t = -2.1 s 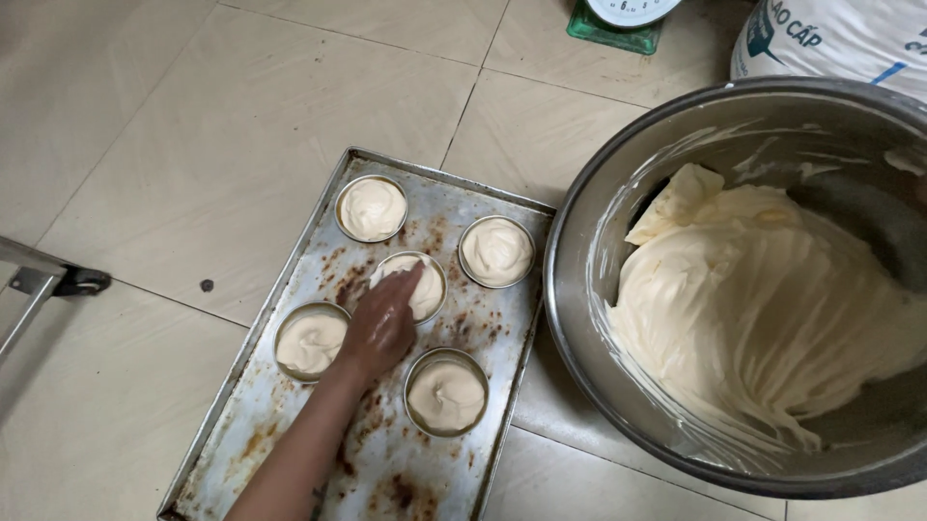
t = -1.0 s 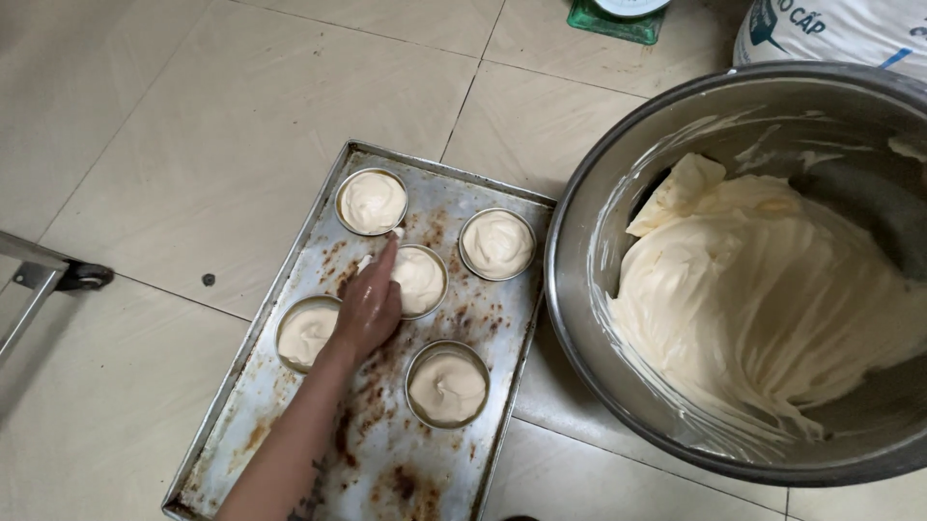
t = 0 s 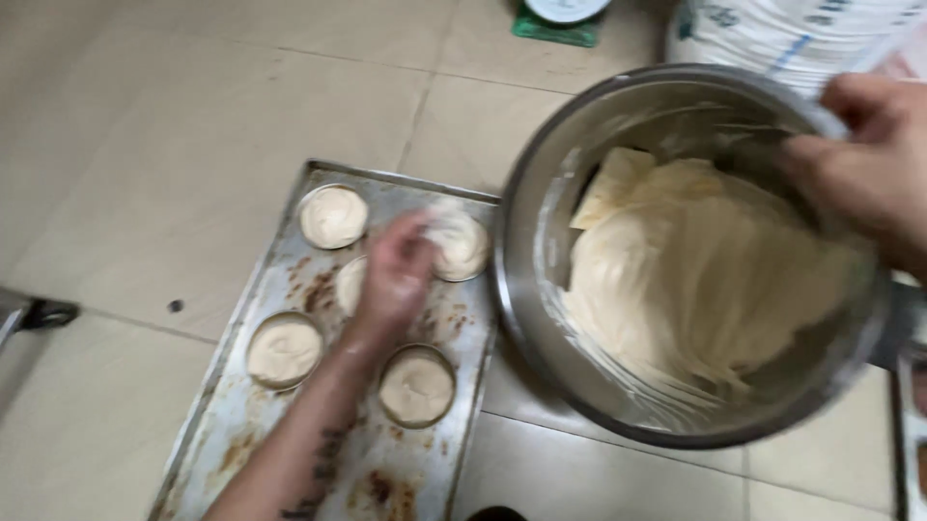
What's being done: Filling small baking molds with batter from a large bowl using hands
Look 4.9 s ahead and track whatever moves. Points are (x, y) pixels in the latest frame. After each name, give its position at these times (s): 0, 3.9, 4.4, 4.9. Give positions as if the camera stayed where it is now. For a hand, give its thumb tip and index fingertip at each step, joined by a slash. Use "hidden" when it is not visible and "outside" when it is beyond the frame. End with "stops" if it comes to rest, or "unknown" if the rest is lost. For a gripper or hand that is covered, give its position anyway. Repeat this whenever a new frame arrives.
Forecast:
large steel mixing bowl: (695, 256) (714, 264) (673, 303) (676, 328)
left hand: (437, 259)/(442, 221) (449, 215)/(458, 196) (632, 316)/(619, 319) (571, 291)/(566, 290)
right hand: (797, 152)/(808, 143) (834, 201)/(837, 141) (769, 202)/(776, 194) (765, 211)/(759, 203)

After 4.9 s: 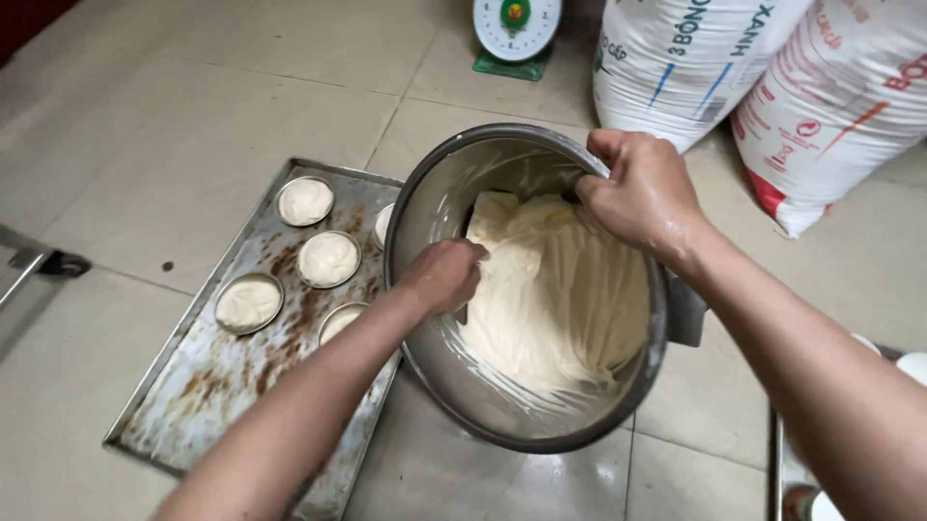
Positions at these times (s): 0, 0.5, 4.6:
large steel mixing bowl: (527, 287) (502, 309) hidden
left hand: (475, 269)/(478, 272) (517, 327)/(517, 335) (262, 332)/(273, 293)
right hand: (589, 191)/(587, 185) (554, 227)/(557, 223) unknown

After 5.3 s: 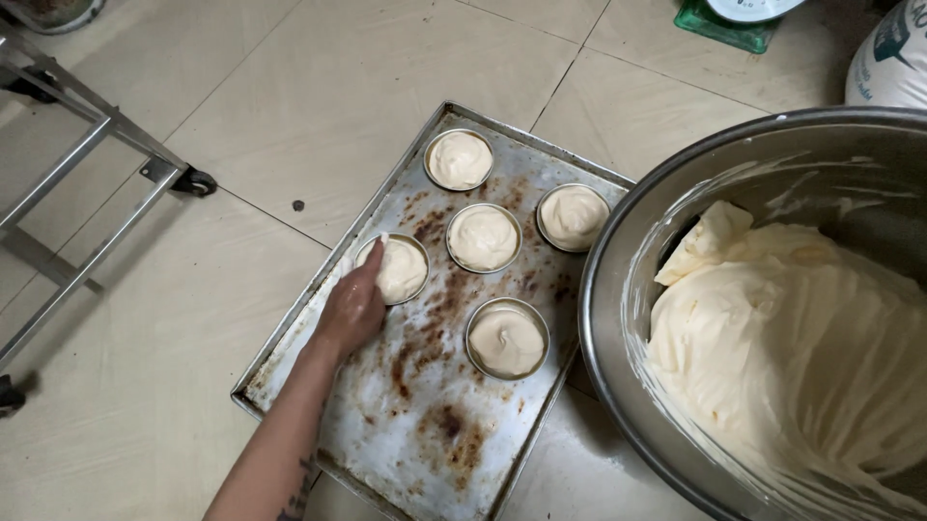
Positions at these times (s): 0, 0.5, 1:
left hand: (370, 288)/(376, 237) (369, 274)/(377, 233) (427, 196)/(442, 161)

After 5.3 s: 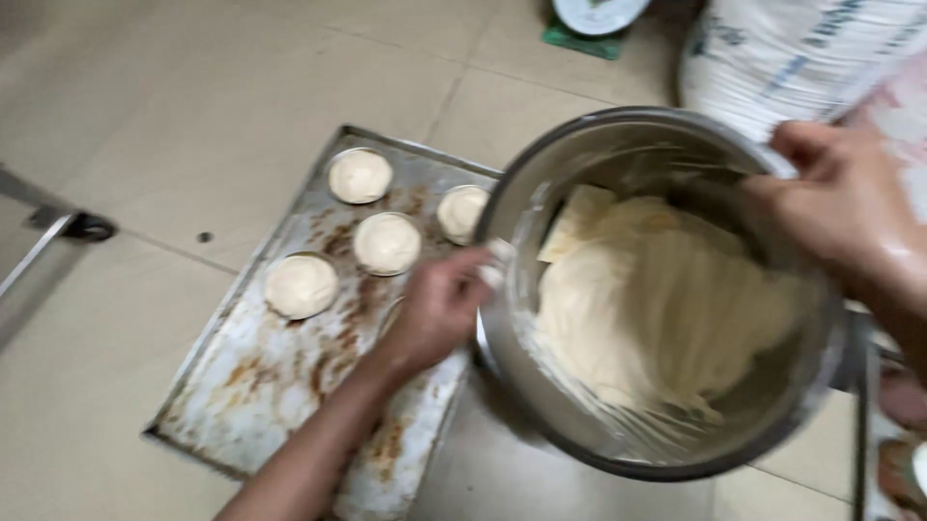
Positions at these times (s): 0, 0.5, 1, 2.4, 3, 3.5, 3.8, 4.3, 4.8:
large steel mixing bowl: (659, 292) (654, 340) (660, 340) (687, 277) (689, 287) stops
left hand: (478, 293)/(494, 265) (574, 368)/(580, 365) (604, 382)/(599, 385) (418, 345)/(428, 327) (427, 361)/(446, 331) (407, 385)/(426, 342) (428, 363)/(444, 329) (410, 371)/(433, 329) (415, 356)/(440, 323)
right hand: (756, 193)/(759, 187) (747, 260)/(762, 258) (736, 259)/(749, 258) (796, 191)/(825, 185) (795, 190)/(819, 193) (795, 194)/(824, 201) (790, 192)/(817, 200) (791, 193)/(819, 198) (784, 191)/(810, 203)

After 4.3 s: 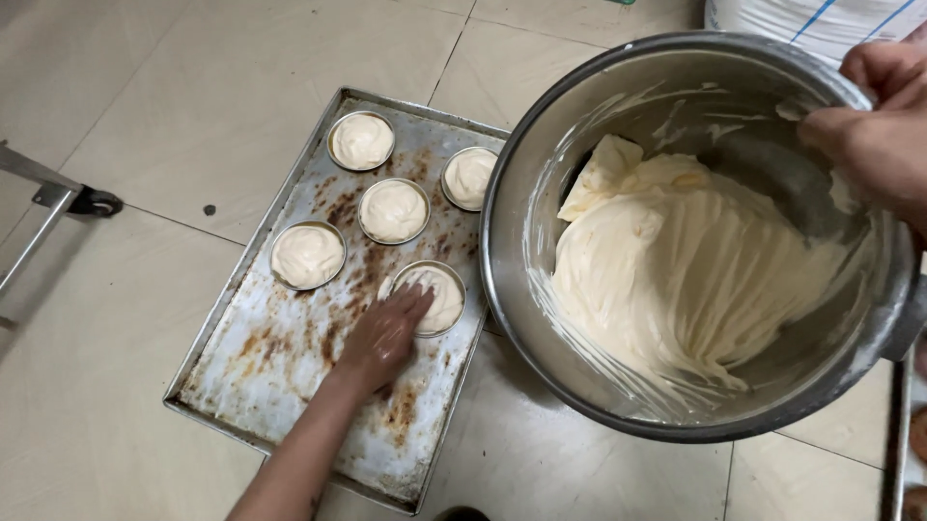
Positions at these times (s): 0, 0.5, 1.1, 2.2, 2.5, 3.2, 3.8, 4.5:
large steel mixing bowl: (700, 237) (694, 238) (695, 236) (655, 255) (655, 262) (685, 248) (697, 234) (699, 239)
left hand: (407, 338)/(428, 294) (411, 323)/(435, 288) (399, 342)/(421, 296) (543, 282)/(565, 255) (617, 350)/(636, 341) (456, 273)/(471, 247) (399, 338)/(414, 304) (423, 337)/(441, 294)
right hand: (816, 125)/(849, 127) (808, 123)/(838, 133) (812, 119)/(849, 128) (765, 147)/(770, 152) (769, 162)/(802, 175) (804, 146)/(811, 154) (837, 133)/(860, 135) (823, 132)/(844, 131)

